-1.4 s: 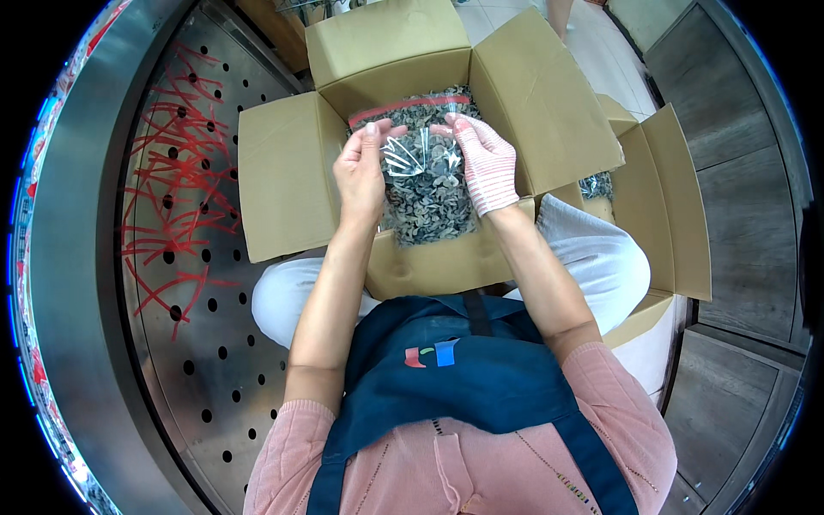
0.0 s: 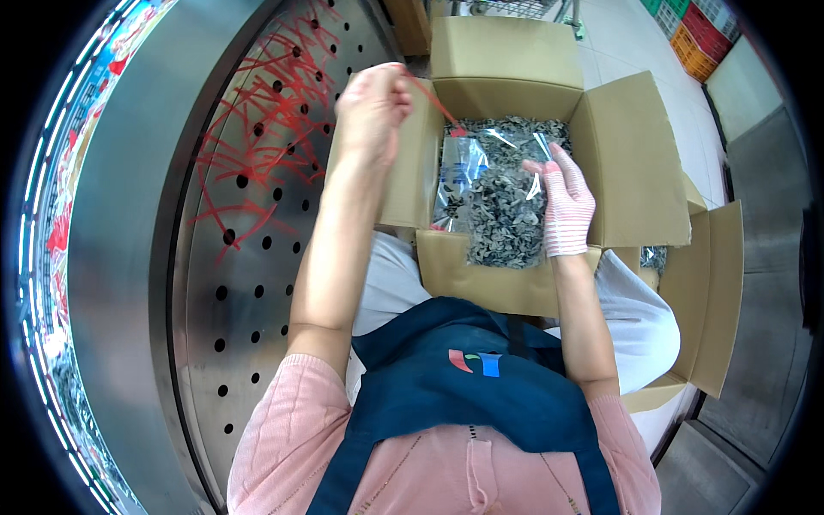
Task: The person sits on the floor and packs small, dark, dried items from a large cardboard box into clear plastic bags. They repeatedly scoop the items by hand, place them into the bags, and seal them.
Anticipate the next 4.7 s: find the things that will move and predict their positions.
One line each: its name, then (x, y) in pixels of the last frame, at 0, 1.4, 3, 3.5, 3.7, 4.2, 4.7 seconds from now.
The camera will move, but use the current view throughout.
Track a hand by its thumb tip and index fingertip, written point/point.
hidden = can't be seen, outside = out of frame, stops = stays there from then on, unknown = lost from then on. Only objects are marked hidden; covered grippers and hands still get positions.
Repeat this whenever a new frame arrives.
clear plastic bag filled with dried pieces: (503, 200) (514, 208) (515, 223) stops
left hand: (396, 69)/(401, 70) (486, 159)/(488, 158) (475, 166)/(485, 170) (491, 171)/(483, 166) (513, 186)/(504, 179) (499, 176)/(501, 179) (494, 178)/(498, 181)
right hand: (547, 164)/(548, 146) (560, 166)/(552, 156) (557, 183)/(552, 175) (561, 179)/(553, 171) (557, 178)/(548, 170) (536, 181)/(533, 177) (519, 213)/(524, 195)

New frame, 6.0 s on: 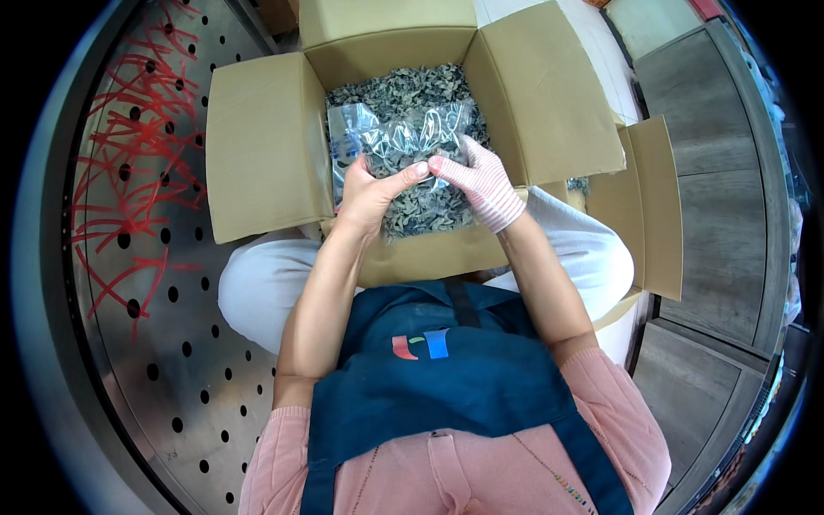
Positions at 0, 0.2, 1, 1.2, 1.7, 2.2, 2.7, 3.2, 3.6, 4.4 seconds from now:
clear plastic bag filled with dried pieces: (420, 174) (419, 173) (408, 164) (418, 148) (424, 139) (712, 182) (597, 223) (585, 205) (593, 206) (593, 206)
clear plastic bag with blue print and red strip: (350, 139) (350, 139) (350, 139) (350, 139) (350, 139) (350, 139) (350, 139) (350, 139) (350, 139) (372, 142)
left hand: (421, 165)/(403, 140) (417, 161)/(401, 137) (377, 131)/(381, 123) (412, 151)/(400, 130) (420, 162)/(405, 141) (449, 211)/(437, 167) (448, 220)/(448, 195) (452, 219)/(454, 198) (467, 216)/(457, 203) (345, 88)/(344, 90)
right hand: (430, 160)/(432, 144) (436, 158)/(428, 142) (419, 167)/(422, 144) (429, 162)/(421, 138) (439, 153)/(432, 128) (669, 156)/(667, 137) (586, 230)/(594, 225) (563, 228)/(570, 218) (627, 176)/(631, 172) (455, 170)/(452, 161)

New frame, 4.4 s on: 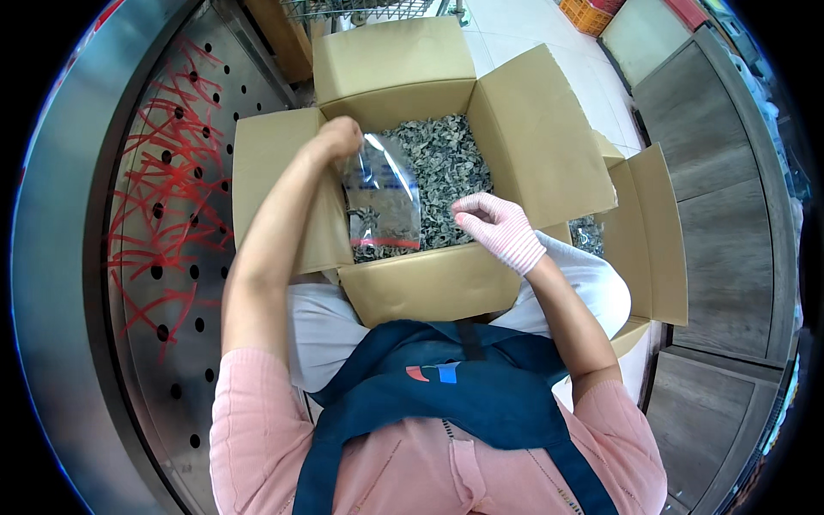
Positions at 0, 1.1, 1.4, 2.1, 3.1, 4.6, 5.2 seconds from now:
clear plastic bag with blue print and red strip: (382, 196) (451, 173) (475, 164) (402, 60) (416, 58) (431, 54) (348, 115)
clear plastic bag with red strip: hidden (398, 177) (393, 188) (404, 189) (403, 191) (404, 193) (413, 209)
left hand: (358, 142)/(357, 143) (375, 195)/(376, 194) (374, 198)/(379, 197) (389, 199)/(395, 200) (388, 197)/(394, 199) (391, 197)/(397, 198) (382, 195)/(387, 195)
right hand: (456, 220)/(455, 212) (478, 169)/(482, 163) (510, 124)/(509, 123) (456, 69)/(450, 66) (445, 66)/(454, 75) (444, 77)/(440, 85) (385, 134)/(392, 135)

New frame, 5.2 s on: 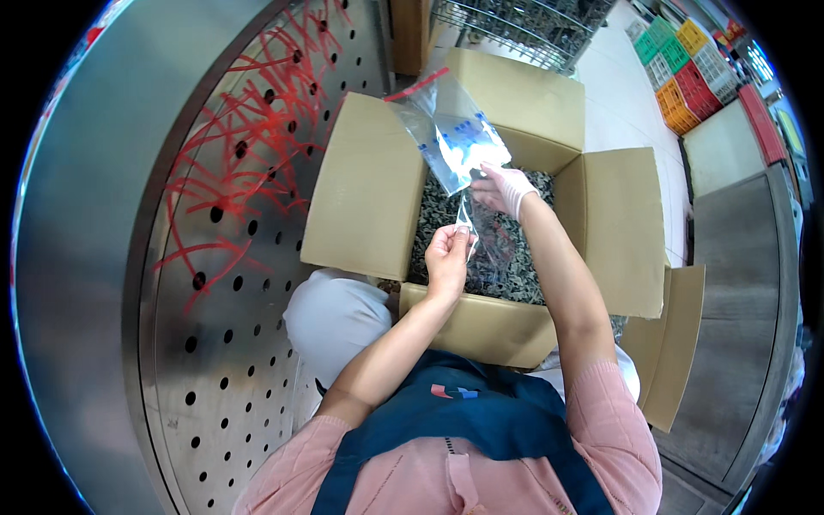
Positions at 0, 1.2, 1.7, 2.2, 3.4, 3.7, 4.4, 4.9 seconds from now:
clear plastic bag with blue print and red strip: (449, 131) (498, 177) (454, 159) stops
clear plastic bag with red strip: (487, 251) (498, 218) (508, 241) (502, 233) (496, 222) (481, 219) (472, 206) (484, 211)
handful of dark dried pieces: hidden hidden hidden hidden hidden hidden (509, 268) (532, 238)
left hand: (463, 227)/(467, 228) (456, 187)/(466, 185) (496, 237)/(496, 224) (495, 250)/(498, 244) (473, 225)/(488, 202) (459, 216)/(477, 194) (452, 212)/(460, 184) (472, 221)/(476, 182)
right hand: (483, 168)/(485, 171) (564, 215)/(570, 200) (482, 236)/(480, 229) (493, 239)/(486, 246) (490, 296)/(513, 254) (487, 297)/(507, 258) (495, 289)/(499, 263) (532, 221)/(525, 211)

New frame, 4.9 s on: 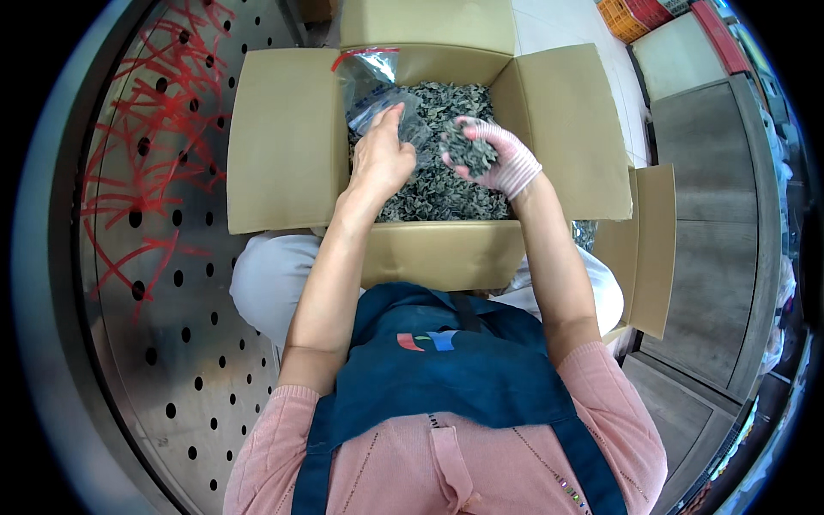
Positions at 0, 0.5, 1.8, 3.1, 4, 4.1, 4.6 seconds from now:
clear plastic bag with red strip: (412, 131) (439, 137) (400, 110) (412, 121) (417, 127) (420, 125) (425, 133)
handful of dark dried pieces: (470, 149) (454, 113) hidden hidden hidden hidden hidden
handful of dark dried pieces: hidden hidden hidden hidden (446, 187) (453, 178) (457, 126)
left hand: (400, 145)/(397, 104) (436, 134)/(436, 85) (390, 125)/(396, 91) (393, 132)/(396, 101) (397, 137)/(403, 102) (401, 138)/(404, 103) (407, 139)/(417, 93)
right hand: (466, 131)/(457, 123) (458, 72)/(448, 79) (424, 200)/(428, 185) (429, 211)/(442, 172) (442, 212)/(443, 176) (444, 202)/(450, 168) (475, 98)/(457, 102)

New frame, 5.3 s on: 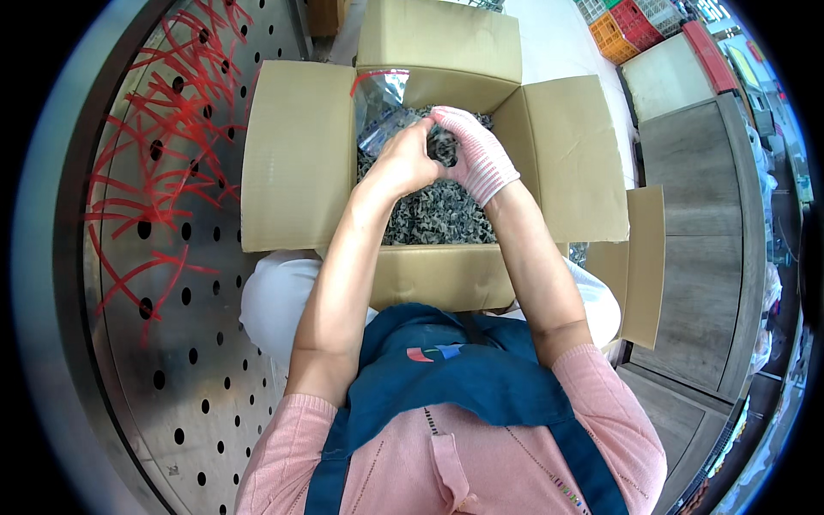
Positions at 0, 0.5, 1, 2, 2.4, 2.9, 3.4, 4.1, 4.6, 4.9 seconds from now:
clear plastic bag with red strip: (438, 161) (439, 160) (458, 169) (468, 173) (481, 188) (480, 173) (487, 167) stops
left hand: (430, 166)/(429, 122) (432, 168)/(433, 121) (436, 149)/(470, 140) (463, 180)/(448, 166) (459, 202)/(459, 197) (483, 177)/(464, 185) (474, 171)/(479, 140) (487, 134)/(488, 127) (471, 245)/(477, 221) (420, 236)/(430, 211)
right hand: (437, 120)/(433, 110) (449, 150)/(438, 119) (458, 141)/(464, 136) (479, 130)/(496, 147) (487, 158)/(498, 163) (492, 140)/(493, 135) (513, 158)/(499, 152) (509, 161)/(503, 140) (501, 160)/(500, 129) (508, 167)/(509, 137)

